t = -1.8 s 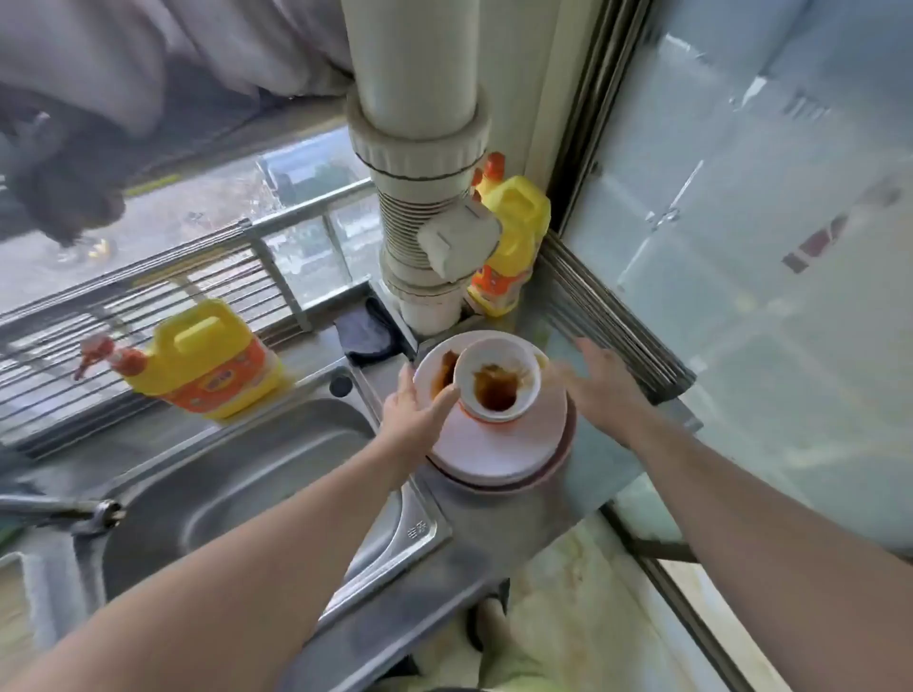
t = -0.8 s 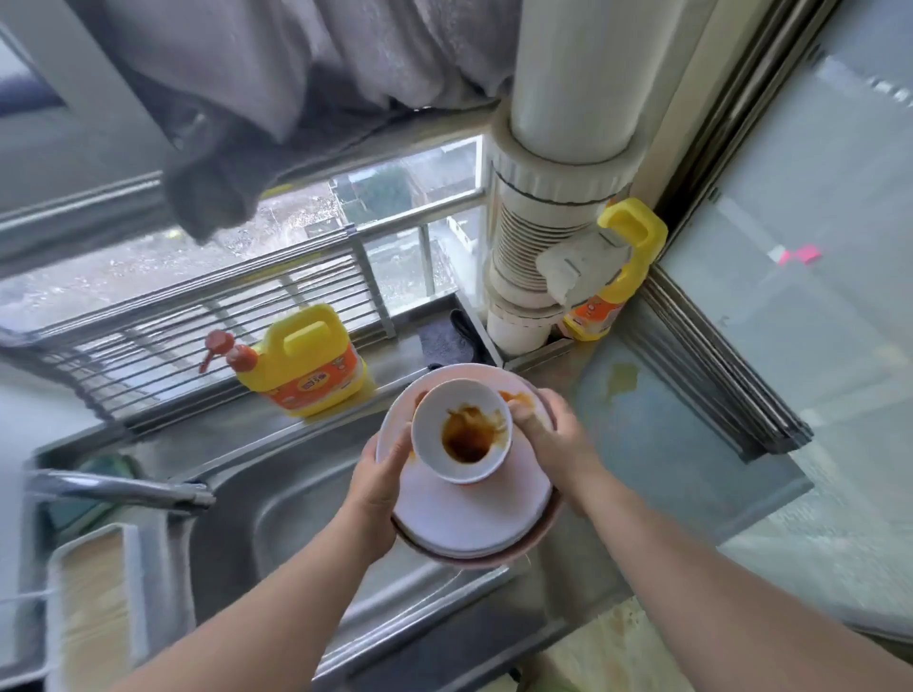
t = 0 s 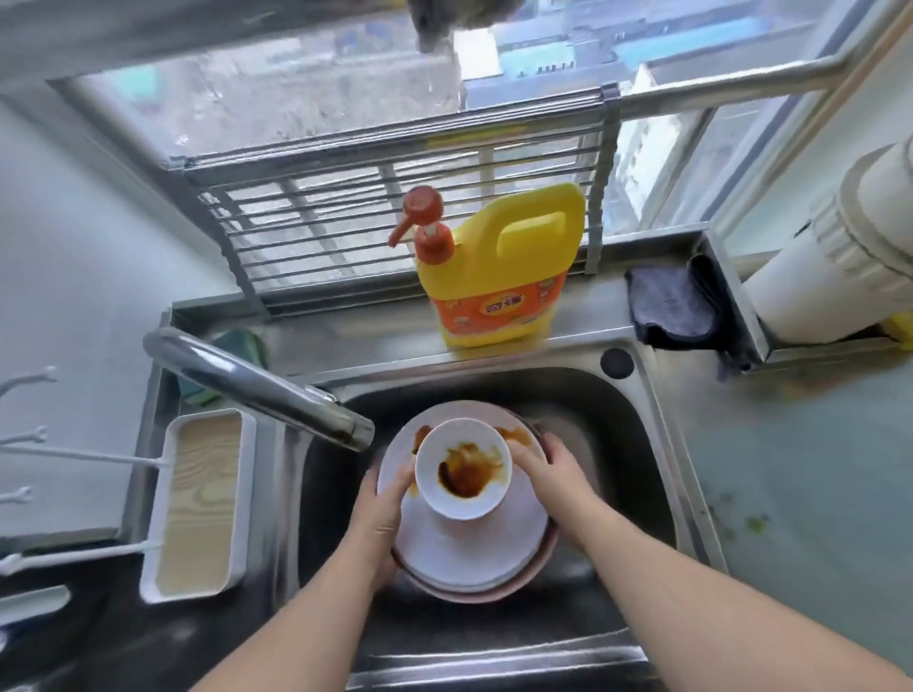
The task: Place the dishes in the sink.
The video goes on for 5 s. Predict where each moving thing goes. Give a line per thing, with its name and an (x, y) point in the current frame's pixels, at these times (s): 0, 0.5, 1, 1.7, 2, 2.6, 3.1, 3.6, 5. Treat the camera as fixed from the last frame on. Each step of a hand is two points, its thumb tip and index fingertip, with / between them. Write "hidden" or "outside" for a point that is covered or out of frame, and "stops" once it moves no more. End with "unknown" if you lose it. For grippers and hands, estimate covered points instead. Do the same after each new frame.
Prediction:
small white bowl: (462, 468) (466, 475) (468, 474) (470, 466) (479, 392) (458, 320) (453, 323) (449, 321) (453, 339)
left hand: (425, 452)/(404, 449) (416, 472)/(380, 457) (425, 526)/(425, 511) (437, 483)/(445, 458) (408, 376)/(432, 368) (376, 320)/(387, 290) (386, 326)/(379, 299) (386, 327)/(373, 301) (389, 347)/(374, 322)
right hand: (502, 439)/(524, 427) (530, 435)/(552, 413) (500, 465)/(499, 430) (501, 482)/(486, 462) (491, 166)/(487, 176) (433, 193)/(429, 249) (421, 203)/(412, 219) (433, 177)/(413, 211) (421, 211)/(411, 221)

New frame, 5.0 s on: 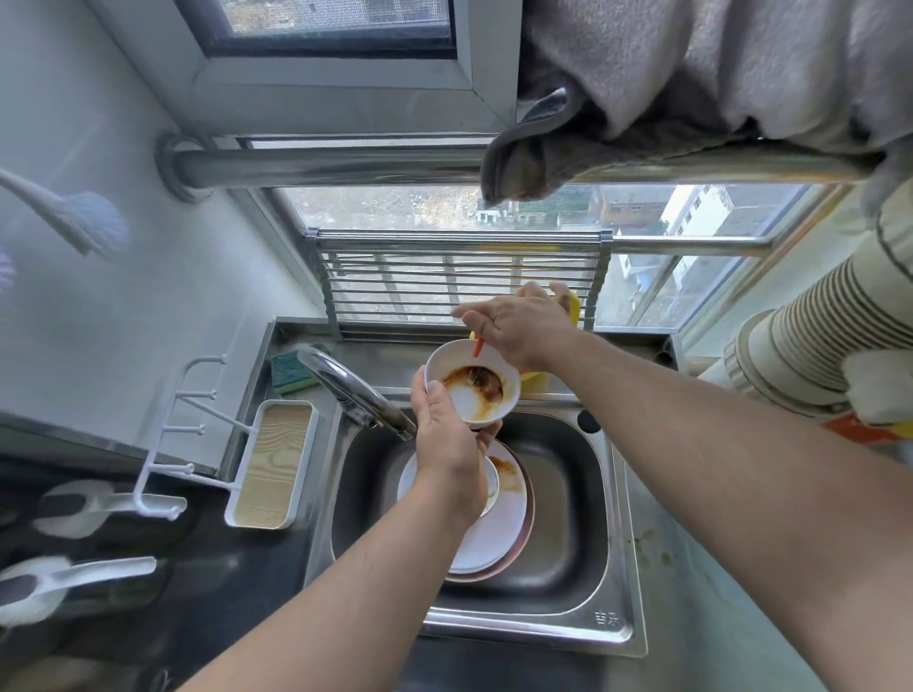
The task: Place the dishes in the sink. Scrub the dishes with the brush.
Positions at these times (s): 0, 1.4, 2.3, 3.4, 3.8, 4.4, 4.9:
small white bowl: (472, 382) (471, 384) (484, 421) (79, 310) (94, 316) (144, 356) (300, 484)
white dish brush: (28, 193) (28, 193) (28, 193) outside outside outside (456, 457)
left hand: (435, 382)/(426, 365) (433, 386)/(428, 369) (440, 417)/(448, 396) outside/(83, 291) outside/(98, 306) (58, 331)/(157, 342) (251, 456)/(300, 456)
right hand: (467, 305)/(459, 304) (469, 303)/(463, 312) (482, 246)/(474, 240) outside outside outside (495, 537)/(509, 493)

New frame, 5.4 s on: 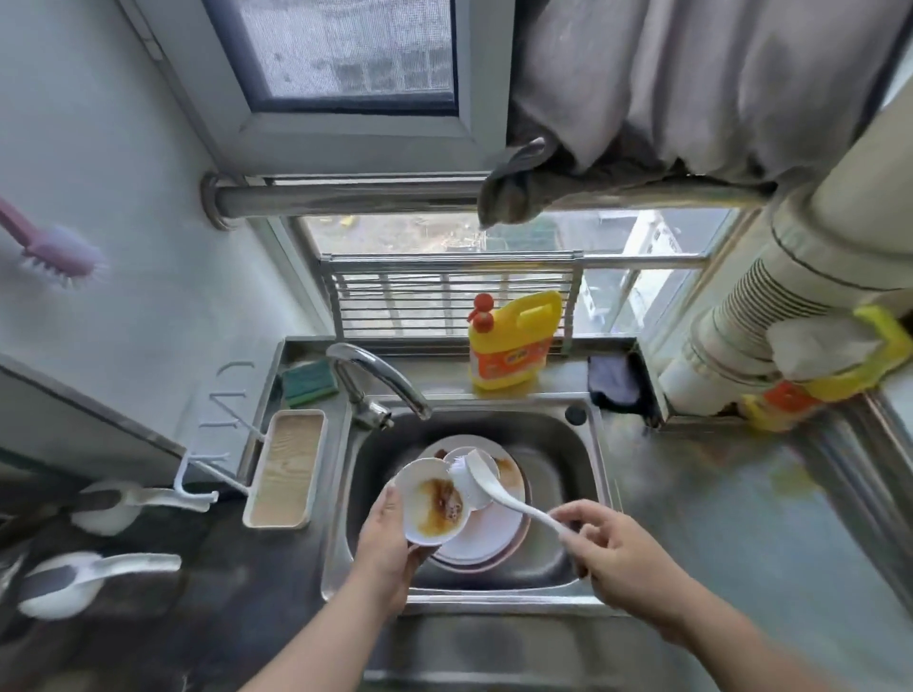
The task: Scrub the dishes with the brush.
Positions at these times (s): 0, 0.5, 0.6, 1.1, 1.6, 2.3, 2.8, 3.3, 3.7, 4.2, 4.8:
small white bowl: (429, 501) (451, 479) (452, 476) (464, 484) (464, 476) (469, 478) (472, 488) (465, 474) (458, 468) (466, 482) (472, 467)
white dish brush: (531, 512) (496, 514) (486, 517) (492, 501) (498, 518) (504, 511) (487, 508) (505, 507) (490, 514) (502, 488) (492, 488)
left hand: (397, 485)/(414, 485) (429, 463)/(443, 452) (428, 464)/(436, 450) (432, 469)/(443, 469) (435, 455)/(443, 457) (437, 449)/(453, 462) (441, 457)/(465, 483) (442, 444)/(453, 443) (445, 449)/(451, 439) (455, 454)/(469, 447) (434, 443)/(469, 460)
right hand: (557, 534)/(545, 529) (504, 516)/(498, 510) (494, 514)/(487, 511) (504, 499)/(499, 501) (506, 515)/(505, 519) (520, 515)/(514, 519) (494, 502)/(490, 502) (520, 509)/(507, 501) (500, 519)/(490, 510) (541, 508)/(514, 493) (507, 490)/(494, 491)

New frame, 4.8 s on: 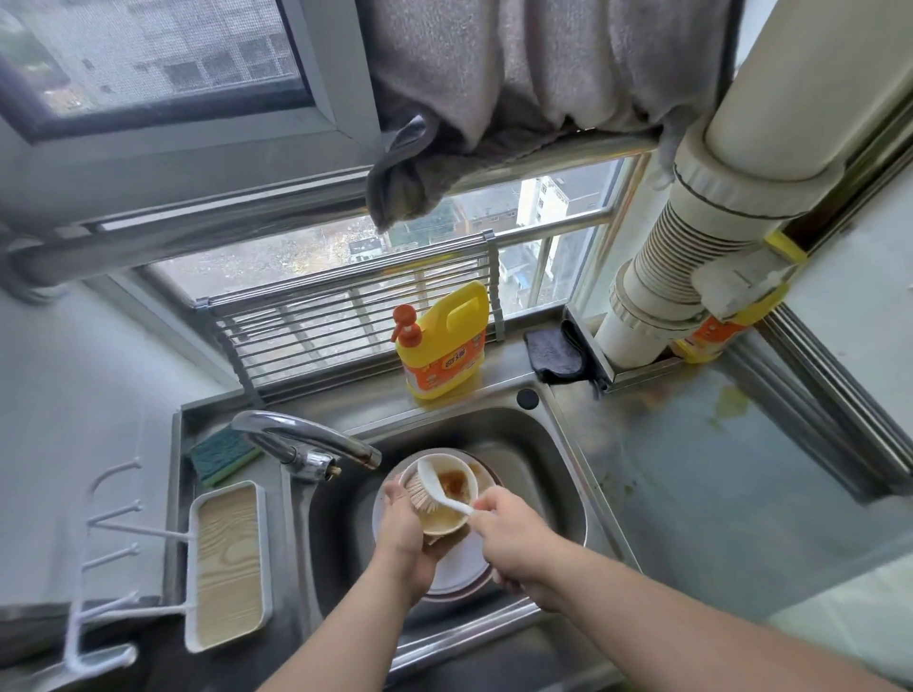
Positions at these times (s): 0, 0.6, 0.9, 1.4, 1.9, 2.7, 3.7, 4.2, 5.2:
small white bowl: (439, 494) (433, 493) (434, 497) (439, 508) (433, 499) (430, 489) (528, 517) (544, 520) (525, 528)
small white bowl: (442, 490) (442, 490) (442, 490) (442, 490) (442, 490) (442, 490) (442, 490) (442, 490) (440, 519)
white dish brush: (466, 509) (457, 534) (460, 540) (460, 537) (467, 504) (484, 493) (576, 473) (582, 488) (510, 510)
left hand: (391, 481)/(435, 486) (398, 487)/(405, 480) (400, 483)/(409, 471) (402, 486)/(429, 503) (401, 478)/(417, 475) (436, 491)/(425, 449) (506, 542)/(502, 503) (530, 527)/(509, 528) (401, 515)/(406, 485)
right hand: (484, 513)/(471, 518) (484, 542)/(464, 544) (474, 541)/(459, 543) (479, 540)/(469, 535) (486, 510)/(473, 509) (495, 488)/(497, 501) (591, 478)/(587, 489) (595, 491)/(592, 500) (520, 514)/(521, 525)

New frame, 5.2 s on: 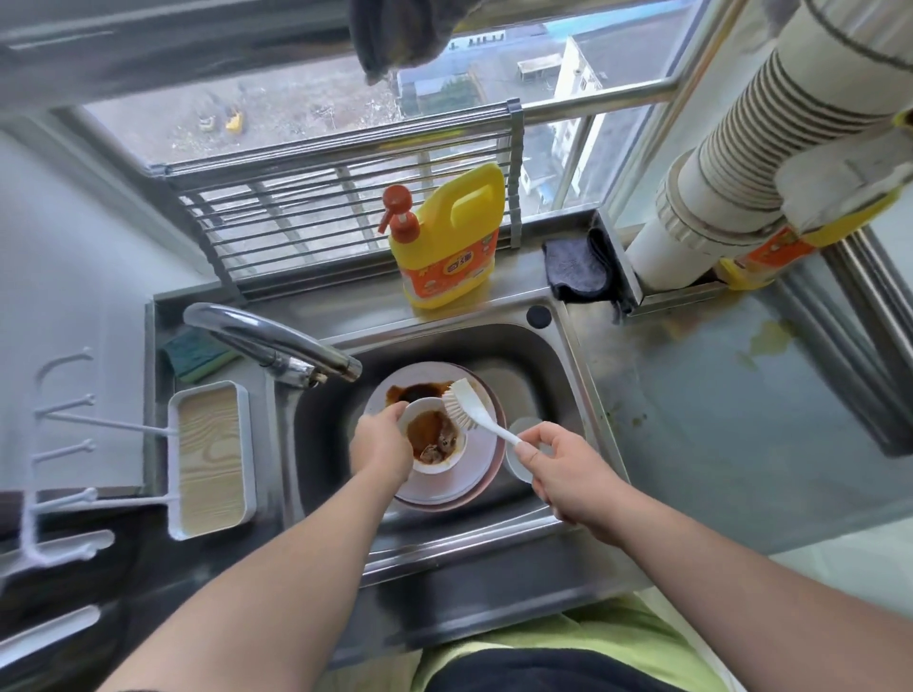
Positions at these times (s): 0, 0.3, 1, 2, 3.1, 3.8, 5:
small white bowl: (431, 435) (429, 425) (426, 432) (450, 441) (450, 437) (440, 435) (459, 444)
white dish brush: (506, 435) (500, 437) (486, 450) (496, 451) (478, 439) (490, 472) (486, 420)
left hand: (391, 427)/(398, 398) (399, 431)/(400, 391) (403, 412)/(411, 402) (412, 422)/(426, 430) (411, 410)/(424, 418) (429, 411)/(424, 398) (436, 392)/(449, 412)
right hand: (517, 439)/(517, 451) (510, 438)/(509, 450) (500, 452)/(493, 451) (512, 450)/(511, 464) (497, 439)/(488, 436) (500, 470)/(497, 476) (537, 415)/(504, 419)

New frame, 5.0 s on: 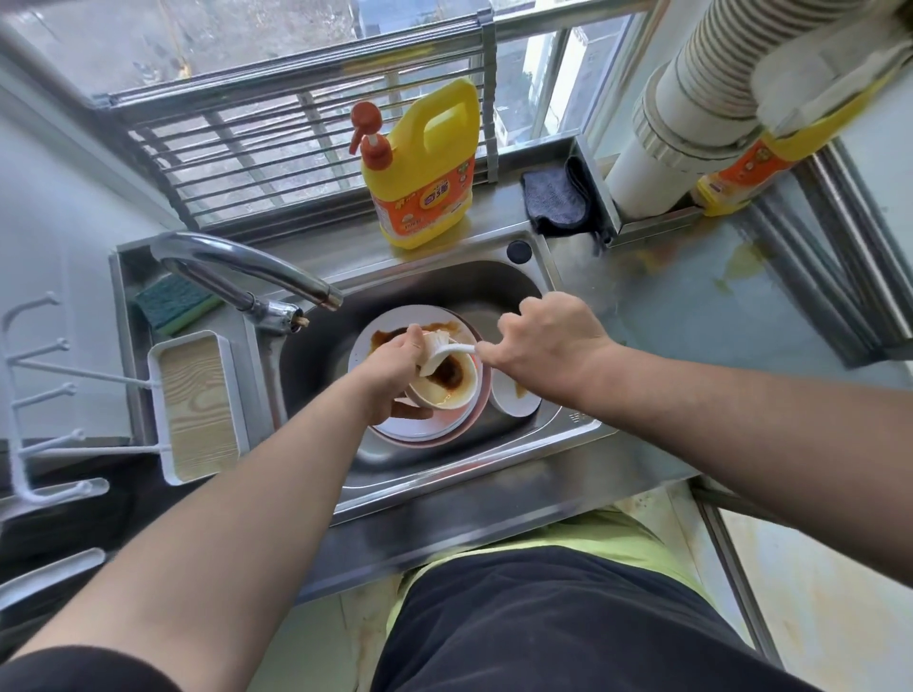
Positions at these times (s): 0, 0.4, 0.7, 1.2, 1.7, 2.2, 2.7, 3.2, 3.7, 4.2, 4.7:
small white bowl: (445, 374) (439, 375) (431, 358) (437, 354) (436, 372) (444, 358) (484, 356) (523, 381) (516, 374) stops
small orange bowl: (455, 368) (455, 368) (455, 368) (455, 368) (455, 368) (455, 368) (455, 368) (455, 368) (446, 367) (408, 365) (392, 373)
white dish brush: (471, 348) (469, 348) (474, 387) (465, 380) (495, 382) (527, 358) (550, 312) (555, 325) (533, 338) (468, 375) (431, 403)
left hand: (420, 328)/(435, 349) (418, 332)/(429, 339) (402, 335)/(416, 328) (398, 340)/(435, 341) (410, 341)/(416, 334) (464, 380)/(443, 324) (481, 346)/(452, 327) (516, 386)/(511, 370) (424, 394)/(418, 371) (383, 360)/(397, 359) (360, 368)/(383, 371)
right hand: (520, 339)/(488, 346) (506, 344)/(471, 348) (499, 372)/(492, 386) (476, 389)/(476, 402) (519, 367)/(518, 383) (544, 357)/(534, 360) (564, 321)/(557, 319) (573, 337)/(566, 335) (549, 350)/(542, 346) (487, 374)/(482, 377) (453, 402)/(443, 407)

